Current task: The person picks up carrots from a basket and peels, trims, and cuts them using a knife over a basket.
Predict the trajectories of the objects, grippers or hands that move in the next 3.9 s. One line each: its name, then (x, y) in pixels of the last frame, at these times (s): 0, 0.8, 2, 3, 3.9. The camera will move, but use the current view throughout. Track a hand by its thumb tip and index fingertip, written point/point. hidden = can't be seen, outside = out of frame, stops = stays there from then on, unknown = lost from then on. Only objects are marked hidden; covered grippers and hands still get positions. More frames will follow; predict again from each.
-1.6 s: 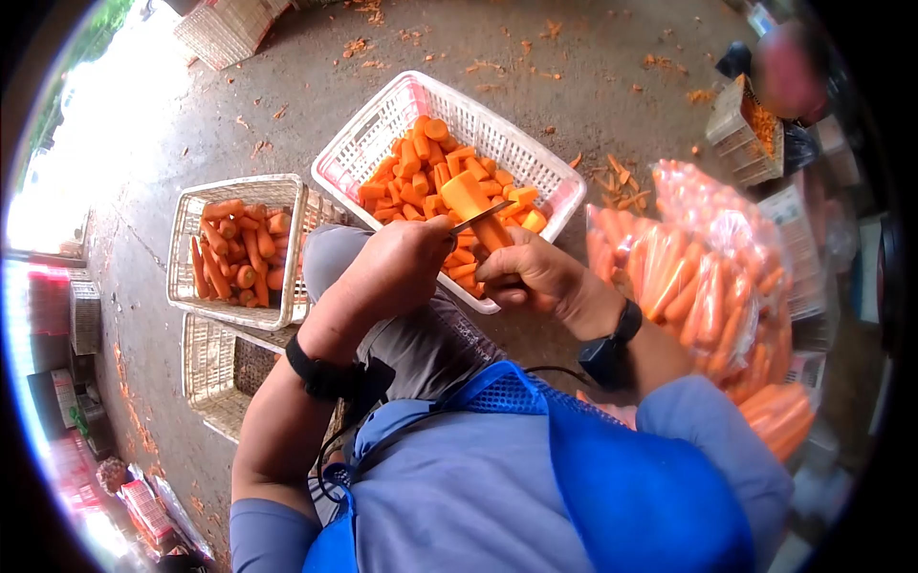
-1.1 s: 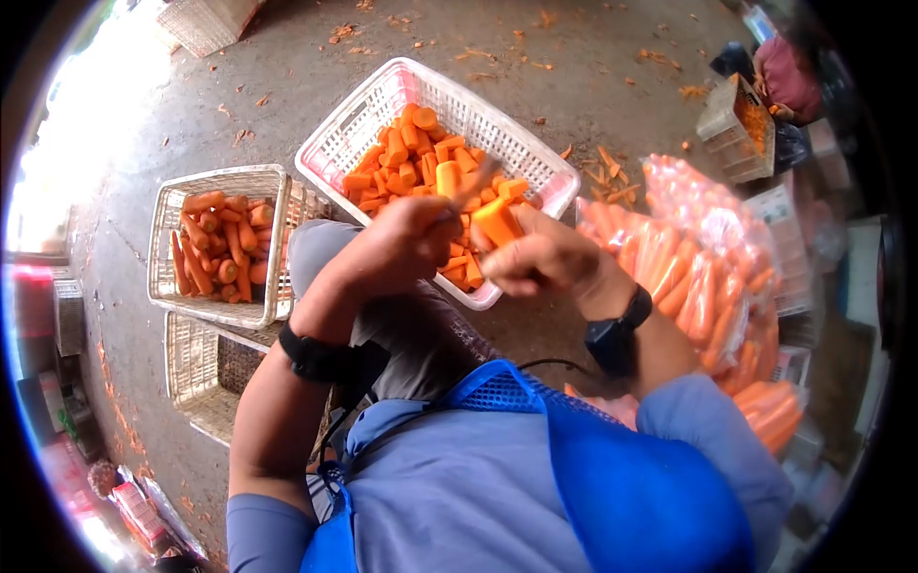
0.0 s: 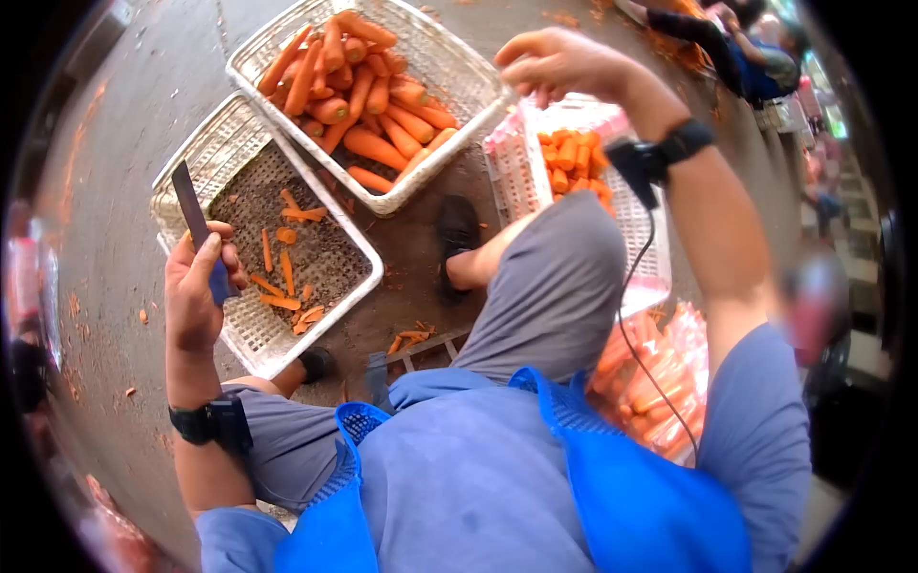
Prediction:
knife with peeler end: (201, 233) (151, 249) (140, 283) (206, 284) (258, 266)
large carrot: hidden (347, 51) outside (278, 291) (307, 279)
left hand: (214, 236)/(226, 228) (161, 252)/(169, 247) (154, 286)/(164, 275) (221, 291)/(228, 289) (252, 290)/(251, 277)
right hand: (505, 75)/(503, 73) (331, 78)/(350, 63) (354, 5)/(357, 26) (275, 314)/(254, 296) (281, 289)/(282, 275)

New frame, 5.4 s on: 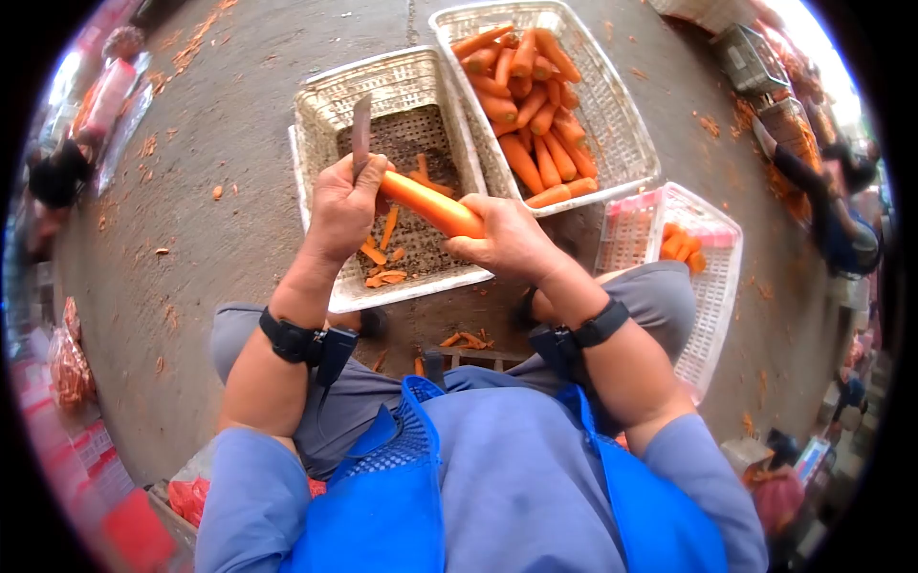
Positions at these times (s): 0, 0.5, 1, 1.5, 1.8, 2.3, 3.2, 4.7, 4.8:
knife with peeler end: (360, 158) (399, 188) (405, 219) (343, 137) (381, 147) (390, 153) (409, 248) (420, 179) (403, 158)
large carrot: (438, 209) (456, 202) (454, 206) (456, 205) (450, 200) (442, 218) (497, 164) (453, 223) (452, 220)
left hand: (382, 159)/(395, 173) (386, 205)/(384, 205) (391, 240)/(383, 235) (378, 139)/(395, 146) (421, 141)/(421, 171) (416, 144)/(414, 156) (417, 265)/(412, 278) (447, 175)/(442, 192) (428, 144)/(425, 167)
right hand: (449, 247)/(463, 220) (456, 237)/(480, 224) (461, 240)/(469, 224) (462, 189)/(444, 199) (465, 173)/(431, 191) (453, 189)/(426, 207) (518, 139)/(484, 149) (459, 183)/(425, 197) (464, 187)/(432, 207)

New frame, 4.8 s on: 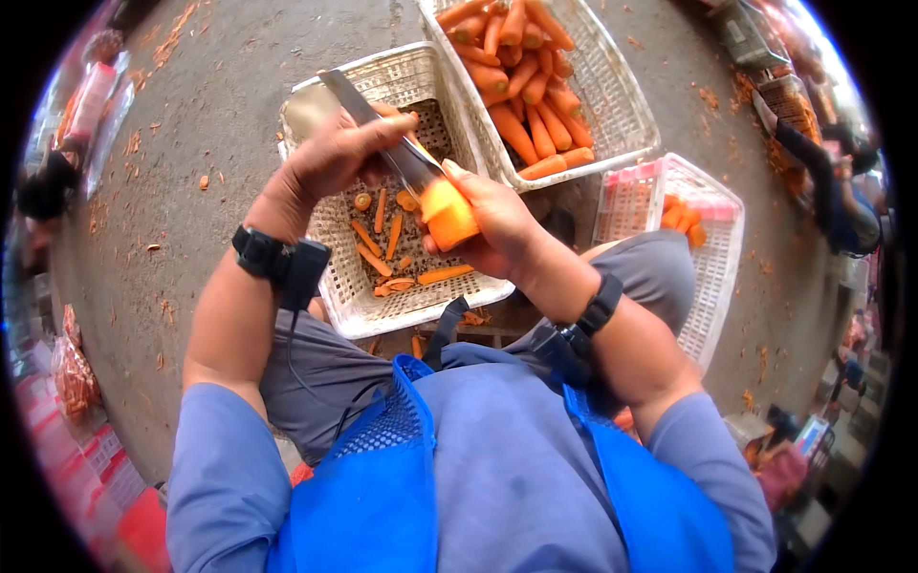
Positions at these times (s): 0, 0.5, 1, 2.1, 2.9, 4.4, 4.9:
knife with peeler end: (382, 135) (307, 95) (355, 140) (335, 121) (388, 155) (335, 111) (286, 91)
large carrot: (439, 198) (450, 177) (428, 205) (425, 206) (440, 208) (434, 205) (444, 181)
left hand: (408, 118)/(407, 143) (330, 78)/(333, 96) (382, 133)/(385, 143) (358, 113)/(361, 120) (423, 160)/(423, 169) (365, 102)/(364, 111) (317, 75)/(319, 87)
right hand: (451, 162)/(417, 185) (467, 149)/(437, 172) (436, 162)/(399, 190) (438, 170)/(403, 195) (442, 164)/(407, 180) (442, 165)/(402, 194) (458, 149)/(413, 166)

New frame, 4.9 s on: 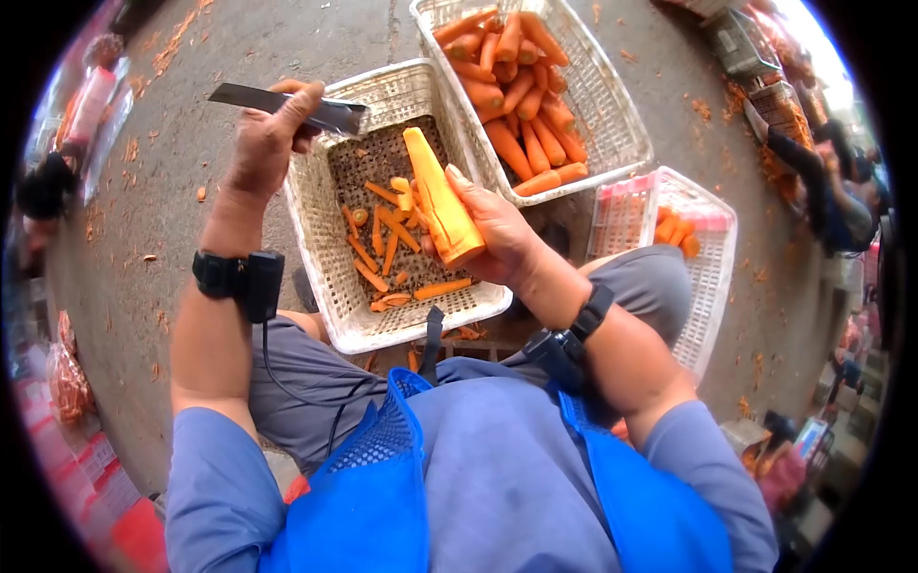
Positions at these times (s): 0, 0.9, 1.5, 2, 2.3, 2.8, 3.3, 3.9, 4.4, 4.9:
knife with peeler end: (288, 107) (283, 105) (393, 177) (388, 180) (354, 142) (378, 184) (349, 152) (383, 183) (374, 189) (379, 180)
large carrot: (442, 199) (442, 203) (443, 221) (443, 213) (436, 222) (440, 210) (448, 207) (447, 207) (446, 207) (443, 225)
left hand: (319, 92)/(321, 104) (307, 90)/(316, 97) (436, 179)/(444, 184) (426, 180)/(434, 182) (379, 128)/(391, 130) (417, 184)/(423, 184) (380, 141)/(393, 142) (423, 182)/(428, 181) (448, 220)/(453, 203) (437, 208)/(441, 196)
right hand: (456, 167)/(412, 184) (456, 173)/(413, 199) (458, 167)/(413, 181) (453, 171)/(411, 188) (450, 171)/(409, 202) (458, 171)/(407, 196) (464, 172)/(424, 198) (464, 172)/(420, 195) (461, 170)/(414, 198) (454, 179)/(409, 207)

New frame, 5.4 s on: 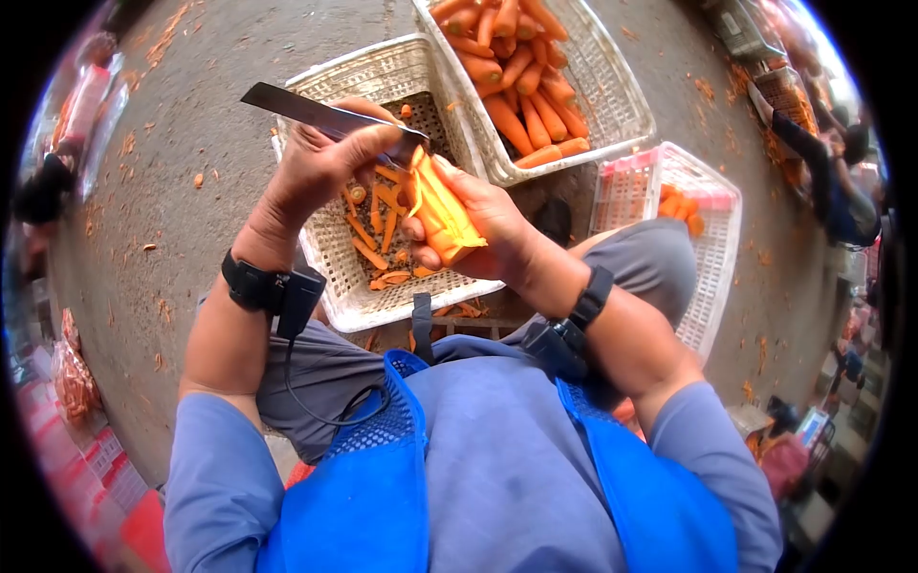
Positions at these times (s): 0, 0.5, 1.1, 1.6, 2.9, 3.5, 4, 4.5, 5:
knife with peeler end: (336, 123) (336, 107) (330, 112) (342, 166) (307, 103) (337, 117) (362, 130) (322, 105) (359, 132)
large carrot: (439, 205) (418, 208) (409, 211) (465, 152) (460, 233) (482, 191) (443, 205) (456, 230) (463, 212)
left hand: (391, 130)/(394, 130) (390, 106)/(397, 109) (384, 119)/(386, 122) (410, 150)/(415, 148) (369, 95)/(374, 94) (423, 89)/(433, 90) (399, 126)/(398, 132) (373, 96)/(372, 92) (413, 132)/(417, 127)
right hand: (448, 158)/(402, 183) (429, 168)/(385, 203) (422, 168)/(383, 196) (502, 105)/(475, 105) (452, 141)/(393, 193) (504, 120)/(462, 145) (452, 128)/(412, 160) (460, 146)/(414, 188) (469, 129)/(422, 173)

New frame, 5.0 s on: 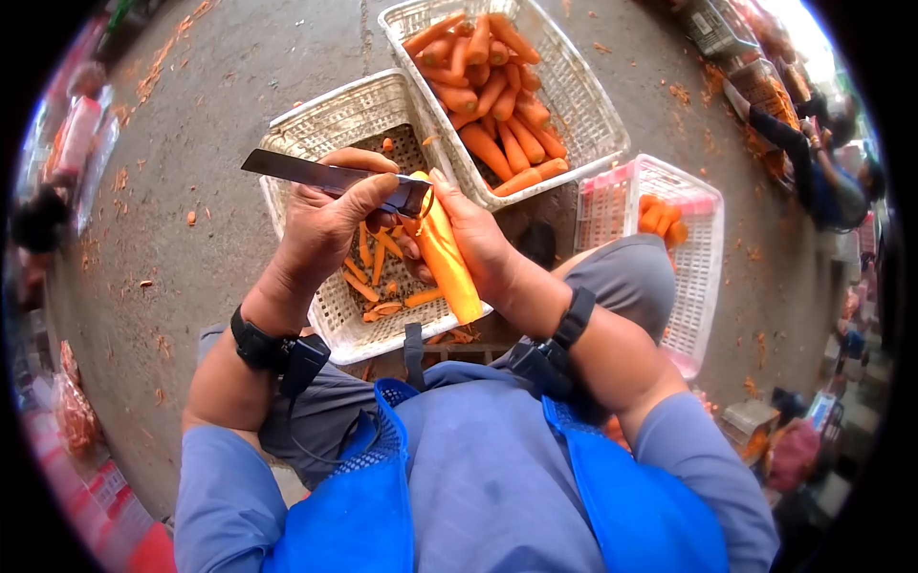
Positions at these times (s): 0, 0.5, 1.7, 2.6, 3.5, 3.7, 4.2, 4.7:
knife with peeler end: (339, 179) (282, 148) (440, 154) (726, 370) (727, 349) (744, 302) (457, 146) (338, 140)
large carrot: (440, 246) (431, 261) (565, 171) (732, 387) (726, 398) (705, 385) hidden hidden
left hand: (387, 177)/(391, 171) (320, 149)/(326, 140) (451, 180)/(464, 158) (720, 370)/(717, 366) (717, 345)/(712, 342) (730, 316)/(725, 317) (462, 159)/(461, 168) (349, 154)/(362, 158)
right hand: (441, 168)/(400, 213) (428, 181)/(391, 230) (571, 156)/(546, 159) (722, 392)/(720, 380) (728, 389)/(726, 376) (709, 384)/(706, 368) (723, 357)/(717, 354) (721, 206)/(717, 197)

